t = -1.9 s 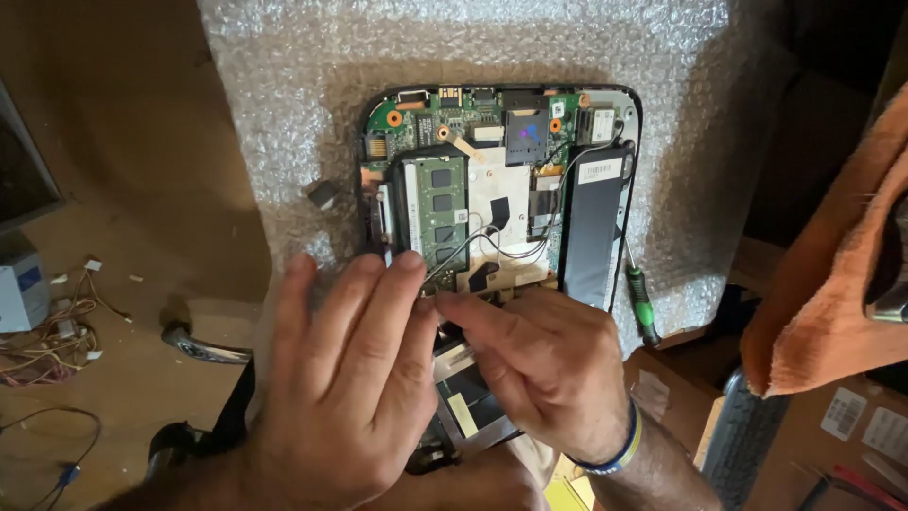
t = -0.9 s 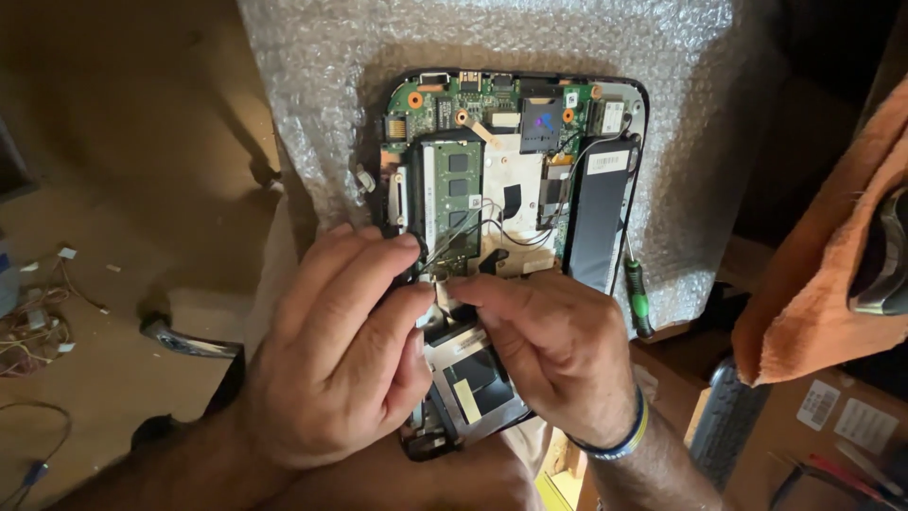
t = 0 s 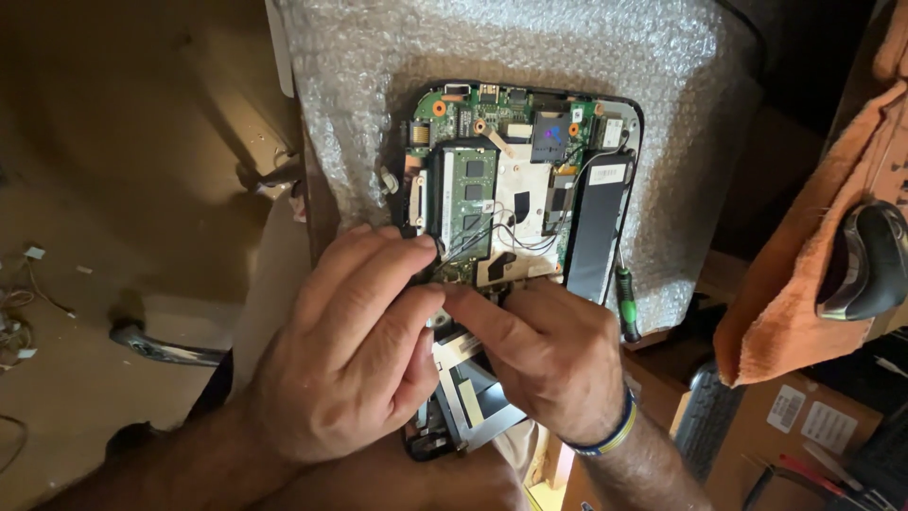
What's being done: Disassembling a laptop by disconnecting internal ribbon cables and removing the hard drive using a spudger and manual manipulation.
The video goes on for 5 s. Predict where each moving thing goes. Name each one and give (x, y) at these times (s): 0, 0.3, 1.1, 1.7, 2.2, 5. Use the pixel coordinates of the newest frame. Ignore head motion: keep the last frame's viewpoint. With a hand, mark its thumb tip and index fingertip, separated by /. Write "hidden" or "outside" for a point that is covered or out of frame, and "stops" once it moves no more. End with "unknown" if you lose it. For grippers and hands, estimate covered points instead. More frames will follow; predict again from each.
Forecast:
opened laptop with exposed motherboard: (508, 264) (509, 264) (511, 266) (510, 263) (510, 263) (519, 308)
left hand: (425, 334)/(434, 291) (425, 330)/(432, 290) (424, 337)/(437, 292) (426, 333)/(436, 291) (431, 339)/(436, 291) (424, 364)/(427, 311)
right hand: (479, 311)/(455, 293) (476, 312)/(456, 295) (490, 314)/(461, 294) (493, 311)/(471, 284) (496, 303)/(470, 284) outside

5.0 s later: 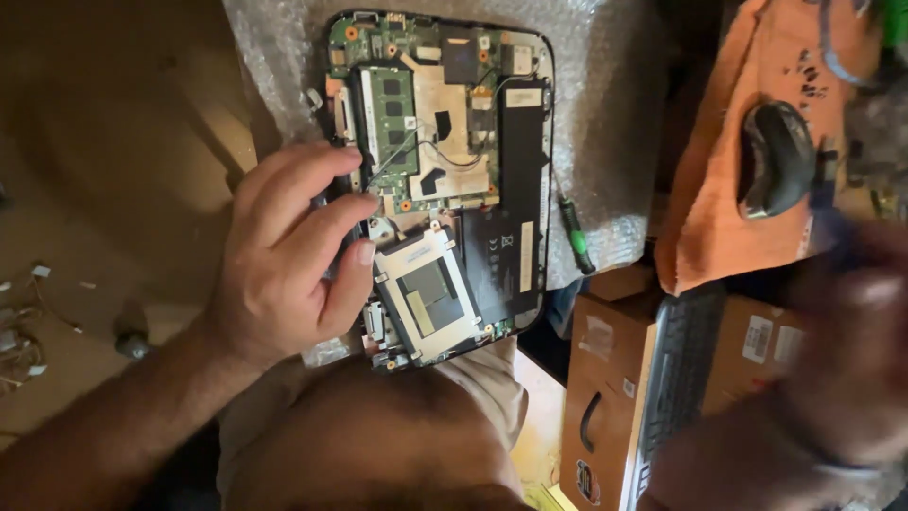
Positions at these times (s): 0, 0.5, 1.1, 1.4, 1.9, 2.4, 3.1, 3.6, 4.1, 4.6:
opened laptop with exposed motherboard: (444, 189) (442, 171) (435, 163) (432, 162) stops
blue plastic spudger: hidden (482, 202) (458, 203) (452, 203) (433, 194) (433, 194) (434, 198) (436, 199) (449, 201) (450, 202)
left hand: (362, 235)/(367, 202) (360, 220)/(373, 199) (353, 222)/(372, 197) (347, 220)/(369, 196) (341, 215)/(364, 196) (343, 212)/(364, 196) (342, 214)/(366, 196) (342, 213)/(367, 197) (351, 215)/(367, 195) (342, 214)/(365, 195)
right hand: (874, 254)/(851, 232) (482, 213)/(484, 193) (447, 201)/(450, 194) (442, 203)/(446, 196) (420, 197)/(427, 191) (421, 193)/(425, 193) (420, 194)/(423, 194) (423, 193)/(425, 197) (443, 198)/(447, 195) (445, 199)/(449, 195)

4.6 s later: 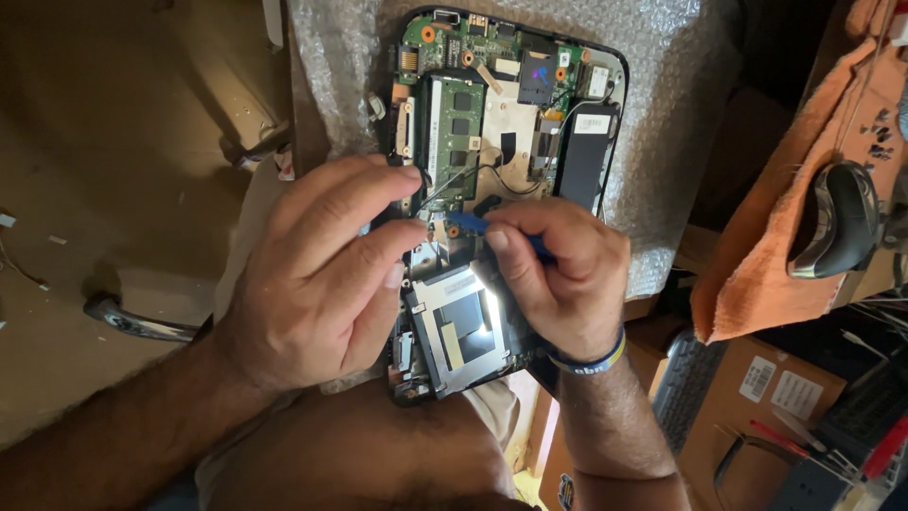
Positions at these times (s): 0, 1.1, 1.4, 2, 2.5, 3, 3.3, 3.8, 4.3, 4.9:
hard drive in metal caddy: (460, 328) (460, 328) (460, 328) (460, 328) (460, 328) (460, 328) (460, 328) (460, 328) (444, 335) (440, 340)
blue plastic spudger: (497, 233) (468, 223) (463, 225) (467, 223) (454, 226) (450, 229) (449, 229) (543, 208) (495, 231) (480, 234)
right hand: (492, 230)/(494, 225) (475, 234)/(489, 223) (467, 227)/(485, 229) (471, 232)/(490, 221) (465, 238)/(470, 221) (462, 238)/(470, 224) (457, 234)/(471, 226) (563, 255)/(537, 247) (425, 253)/(480, 232) (430, 242)/(470, 229)

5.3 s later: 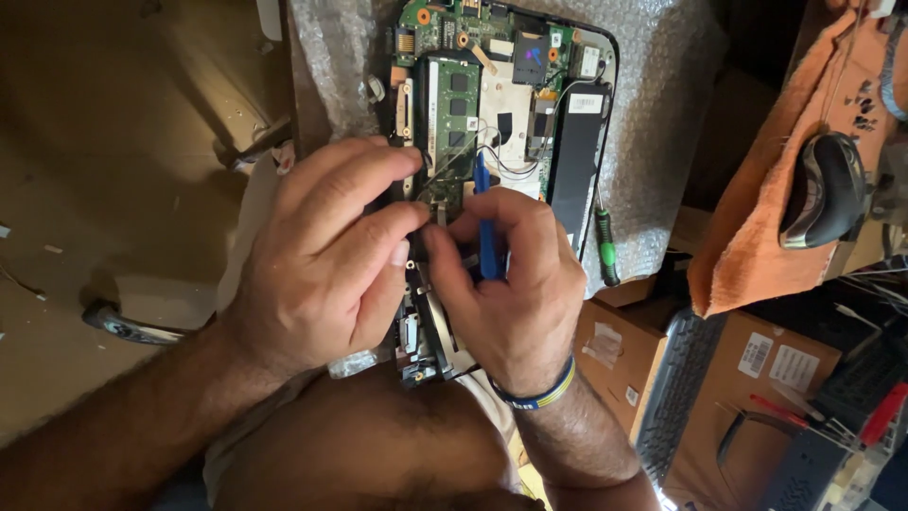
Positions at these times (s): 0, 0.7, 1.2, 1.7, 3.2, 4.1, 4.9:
opened laptop with exposed motherboard: (487, 185) (495, 203) (502, 219) stops
hard drive in metal caddy: (448, 318) (468, 313) (477, 321) (512, 330) outside outside outside
blue plastic spudger: (485, 216) (534, 314) (487, 283) (534, 257) (638, 168) (640, 178) (640, 178)
left hand: (394, 225)/(416, 210) (424, 243)/(439, 227) (450, 458)/(453, 377) (452, 412)/(450, 341) outside outside outside
right hand: (437, 225)/(477, 205) (468, 408)/(542, 333) (446, 422)/(524, 335) (517, 401)/(600, 320) (704, 310)/(712, 276) outside outside

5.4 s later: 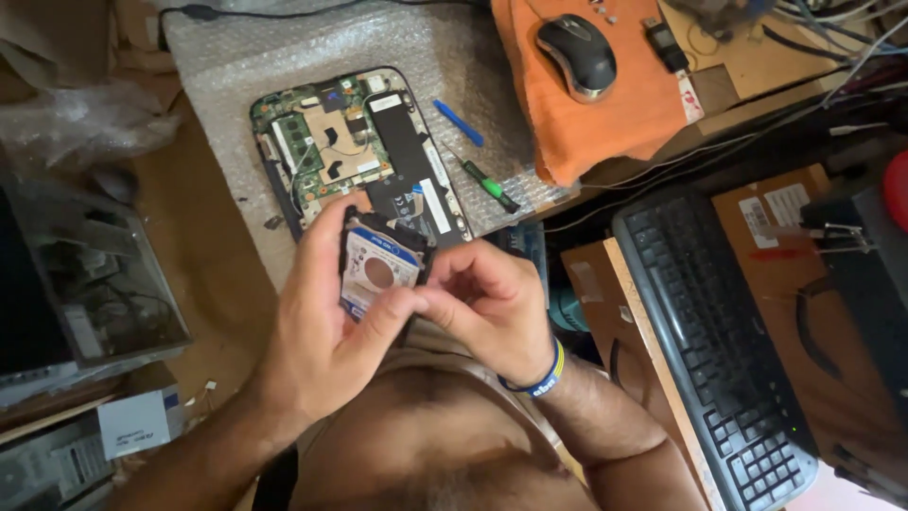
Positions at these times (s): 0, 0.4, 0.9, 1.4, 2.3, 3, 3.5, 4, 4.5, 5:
hard drive in metal caddy: (380, 277) (342, 292) (305, 277) (274, 281) (283, 293) (324, 273) (324, 269) (326, 263) (325, 257) (329, 252)
green and black screwdriver: (484, 179) (477, 177) (495, 175) (461, 272) (419, 278) (411, 241) (410, 235) (410, 227) (413, 222) (410, 217)
left hand: (404, 290)/(351, 196) (325, 279)/(395, 220) (243, 250)/(367, 206) (194, 250)/(340, 218) (217, 275)/(349, 231) (293, 239)/(369, 224) (299, 228)/(362, 222) (304, 219)/(362, 217) (301, 210)/(365, 210) (307, 205)/(365, 206)
right hand: (413, 298)/(438, 287) (475, 199)/(485, 173) (498, 197)/(508, 186) (467, 290)/(478, 268) (433, 302)/(436, 274) (432, 246)/(447, 240) (422, 243)/(431, 226) (424, 229)/(429, 222) (424, 236)/(416, 201) (418, 222)/(417, 206)

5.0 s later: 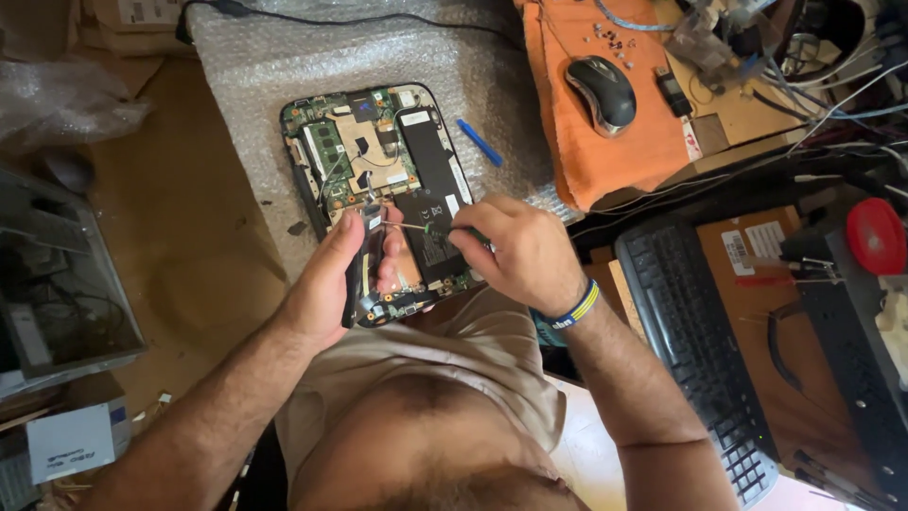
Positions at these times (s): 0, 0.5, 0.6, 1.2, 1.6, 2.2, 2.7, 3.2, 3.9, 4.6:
hard drive in metal caddy: (363, 263) (363, 260) (363, 260) (346, 253) (344, 256) (338, 258) (341, 257) stops
green and black screwdriver: (451, 233) (449, 228) (448, 227) (511, 202) (508, 197) (513, 207) stops
left hand: (351, 215)/(396, 219) (347, 210)/(398, 217) (345, 210)/(399, 216) (313, 204)/(377, 203) (310, 208)/(378, 204) stops
right hand: (453, 238)/(452, 222) (447, 234)/(445, 219) (447, 233)/(447, 220) (512, 212)/(509, 191) (512, 209)/(504, 186) (511, 222)/(488, 158) (510, 226)/(487, 178) (482, 179)/(485, 175) (483, 161)/(488, 162) (648, 54)/(654, 58)

